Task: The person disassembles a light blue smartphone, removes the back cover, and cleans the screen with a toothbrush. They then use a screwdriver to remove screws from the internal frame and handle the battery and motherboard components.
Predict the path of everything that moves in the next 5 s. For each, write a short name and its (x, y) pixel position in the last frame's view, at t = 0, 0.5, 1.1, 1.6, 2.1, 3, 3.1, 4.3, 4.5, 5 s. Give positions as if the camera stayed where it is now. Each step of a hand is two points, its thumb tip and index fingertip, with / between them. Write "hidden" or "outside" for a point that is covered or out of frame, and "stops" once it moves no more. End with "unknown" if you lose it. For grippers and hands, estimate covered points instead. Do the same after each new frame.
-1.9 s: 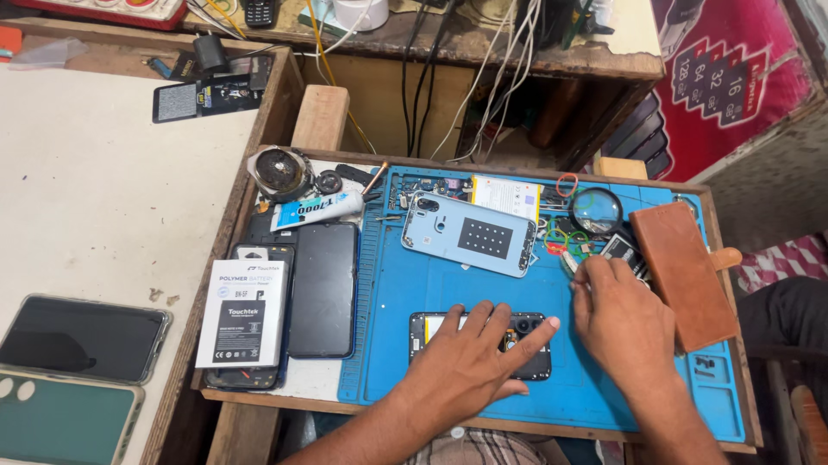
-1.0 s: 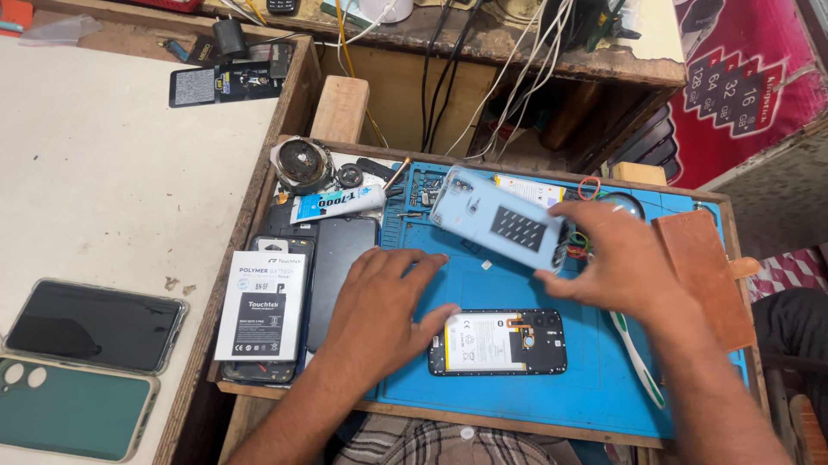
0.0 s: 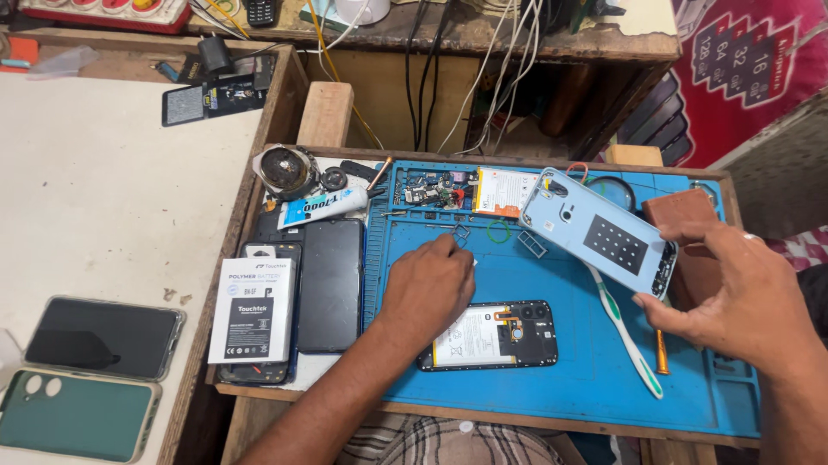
light blue phone back cover: (598, 234) (577, 250) (597, 249) (595, 251) (592, 252) (620, 244) (619, 242) (490, 222) (495, 223) (504, 222)
left hand: (466, 268)/(461, 267) (462, 272)/(457, 262) (454, 251)/(443, 242) (463, 240)/(454, 222) (423, 184)/(406, 174) (521, 244)/(510, 238) (516, 238)/(509, 234) (450, 267)/(450, 268) (448, 266)/(450, 265) (456, 266)/(453, 265)
right hand: (644, 303)/(678, 236) (624, 312)/(648, 251) (642, 317)/(674, 255) (639, 316)/(670, 260) (638, 317)/(664, 261) (662, 313)/(696, 253) (660, 311)/(695, 252) (537, 268)/(554, 223) (542, 270)/(560, 227) (551, 269)/(570, 227)

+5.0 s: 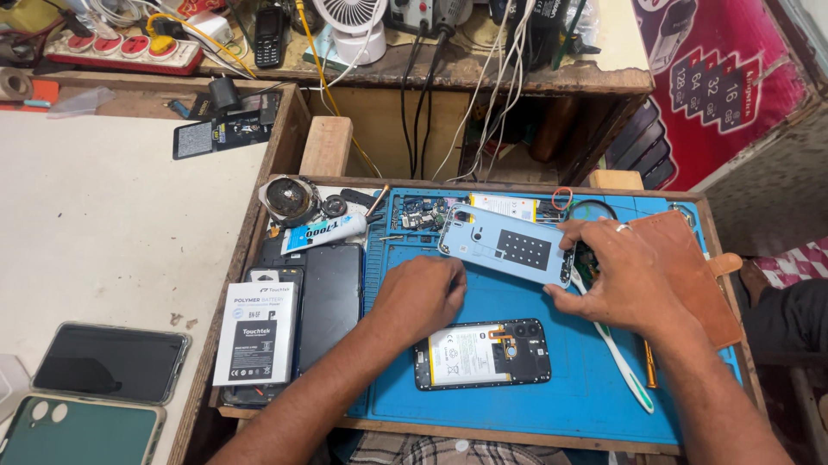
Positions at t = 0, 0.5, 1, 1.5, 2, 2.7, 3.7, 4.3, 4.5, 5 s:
light blue phone back cover: (506, 245) (466, 274) (463, 266) stops
white and green toothbrush: (611, 340) (611, 340) (590, 306) (574, 277) stops
orange precision screwdriver: (649, 358) (649, 358) (649, 358) (649, 358) (654, 326) (603, 327) (552, 304) (524, 312) stops
left hand: (461, 289)/(457, 288) (465, 279)/(459, 273) (475, 392)/(481, 324) (474, 389)/(496, 338) (471, 395)/(478, 339) (495, 407)/(512, 338) (496, 404)/(493, 314) stops
right hand: (553, 290)/(570, 249) (529, 304)/(535, 262) (595, 342)/(607, 320) (669, 340)/(685, 329) (661, 359)/(677, 350) (615, 331)/(624, 312) (547, 317)/(595, 296) (523, 328)/(551, 311) (506, 336)/(538, 313) (512, 328)/(542, 307)

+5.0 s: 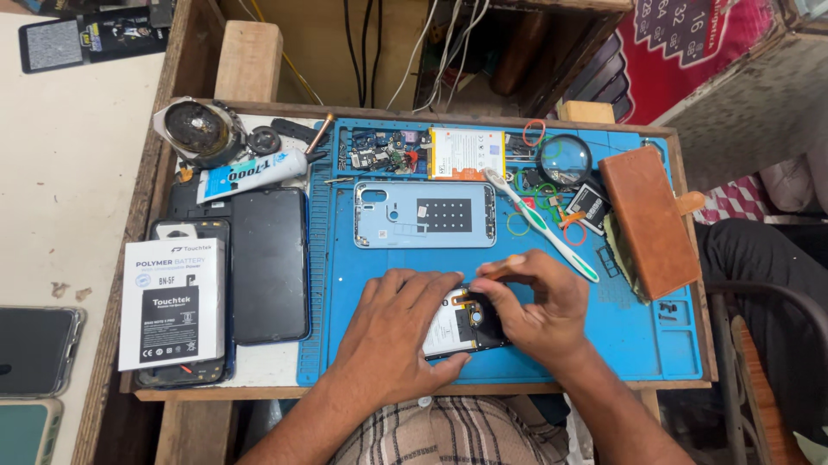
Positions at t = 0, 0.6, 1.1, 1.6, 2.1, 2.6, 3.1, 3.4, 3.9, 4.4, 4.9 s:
orange precision screwdriver: (498, 270) (491, 301) (488, 303) (484, 310) (472, 293) (473, 317) (472, 314) (468, 302) (467, 309) (455, 317) (463, 319)
right hand: (478, 283)/(514, 262) (476, 287)/(502, 258) (476, 285)/(510, 260) (479, 287)/(506, 264) (474, 283)/(505, 254) (481, 289)/(506, 267) (476, 291)/(502, 271) (475, 291)/(504, 266) (479, 285)/(509, 264) (489, 292)/(508, 268) (485, 303)/(516, 270)

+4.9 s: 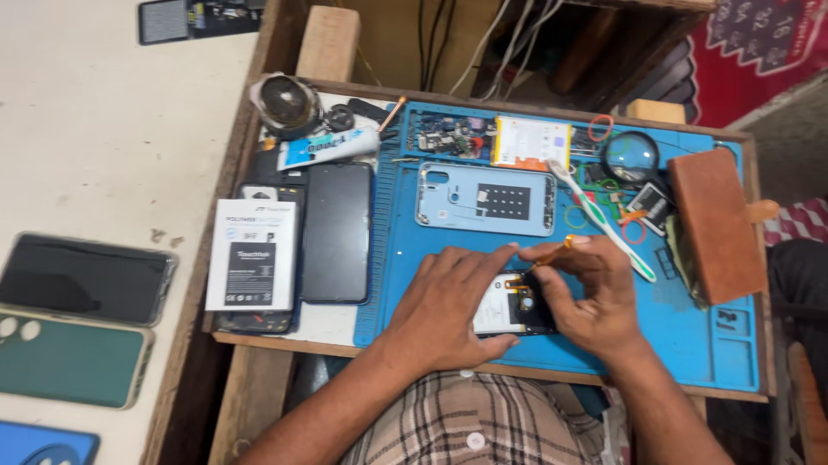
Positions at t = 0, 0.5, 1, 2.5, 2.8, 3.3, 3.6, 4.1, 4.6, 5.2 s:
white and green toothbrush: (602, 220) (602, 220) (602, 220) (602, 220) (602, 220) (602, 220) (602, 220) (604, 222) (615, 206) (597, 224)
orange precision screwdriver: (552, 254) (551, 258) (548, 258) (623, 248) (621, 249) (671, 241) (719, 231) (645, 246) (648, 249) (628, 259)
blue and white T-7000 glue tube: (329, 149) (329, 149) (329, 149) (329, 149) (329, 149) (329, 149) (329, 149) (329, 149) (329, 149) (365, 146)
left hand: (509, 343)/(511, 244) (506, 343)/(509, 239) (510, 343)/(506, 231) (517, 285)/(514, 284) (499, 248)/(493, 238) (461, 224)/(465, 211) (444, 235)/(450, 218) (439, 245)/(442, 238) (447, 251)/(445, 244) (354, 172)/(358, 176)
right hand: (536, 281)/(573, 249) (528, 275)/(569, 241) (537, 274)/(566, 243) (602, 261)/(665, 225) (601, 264)/(661, 225) (652, 250)/(723, 210) (710, 249)/(726, 198) (619, 258)/(647, 252) (621, 259)/(645, 252) (601, 273)/(627, 253)

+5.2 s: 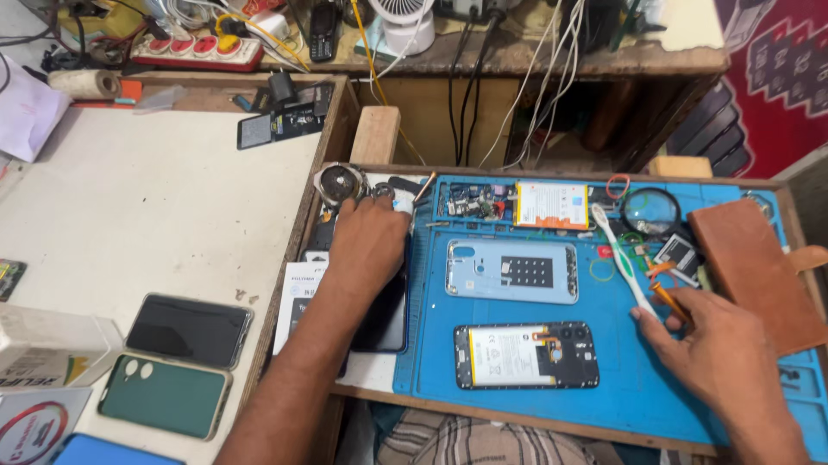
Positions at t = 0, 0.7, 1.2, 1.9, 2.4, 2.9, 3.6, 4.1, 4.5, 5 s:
orange precision screwdriver: (669, 301) (678, 298) (602, 316) (582, 315) (596, 308) (594, 319) (587, 325) (592, 336) (599, 320) (593, 323)
small piece of translucent tape: hidden hidden (479, 267) (536, 332) (546, 315) (545, 317) (535, 336) (538, 348) (539, 350) (529, 343)
blue and white T-7000 glue tube: (402, 201) (371, 203) stops
left hand: (393, 224)/(397, 228) (415, 212)/(407, 210) (467, 269)/(474, 271) (521, 324)/(531, 338) (529, 319)/(540, 336) (526, 316)/(534, 328) (529, 346)/(527, 343) (532, 363)/(526, 360) (526, 365)/(520, 365) (511, 352)/(521, 339)
right hand: (640, 315)/(669, 294) (653, 312)/(678, 289) (572, 319)/(571, 306) (555, 333)/(553, 330) (562, 320)/(561, 321) (557, 328)/(559, 325) (562, 350)/(551, 330) (557, 350)/(556, 349) (562, 341)/(558, 343) (551, 335)/(545, 348)

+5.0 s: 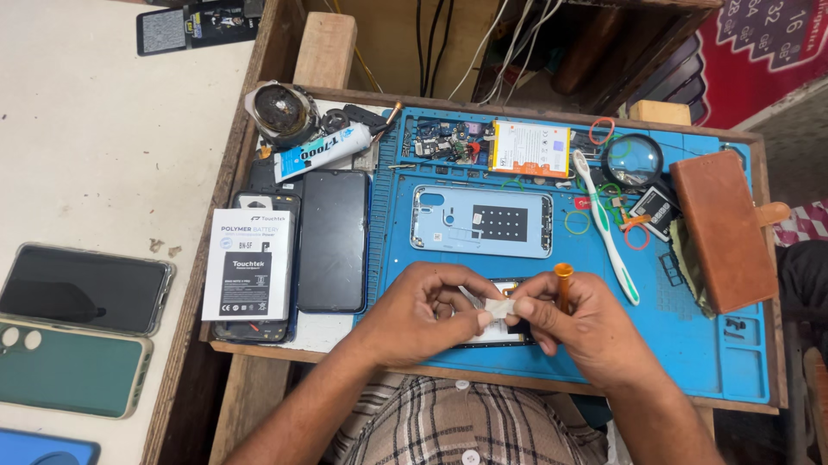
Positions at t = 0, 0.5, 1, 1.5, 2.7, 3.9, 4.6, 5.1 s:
orange precision screwdriver: (564, 288) (556, 301) (585, 281) (564, 298) (493, 290) (513, 294) (517, 305) (531, 316)
small piece of translucent tape: (501, 310) (510, 316) (504, 284) (514, 291) (425, 237) (441, 242) (451, 245) (481, 262)
left hand: (484, 322)/(494, 306) (502, 323)/(497, 324) (501, 293)/(497, 266) (517, 297)/(507, 264) (427, 244)/(440, 258) (444, 251)/(460, 263) (451, 250)/(467, 266) (482, 271)/(488, 277)
right hand: (522, 301)/(513, 313) (518, 312)/(518, 319) (547, 288)/(539, 288) (581, 282)/(523, 271) (561, 303)/(537, 291) (537, 301)/(525, 298) (536, 312)/(529, 297) (555, 300)/(549, 313)

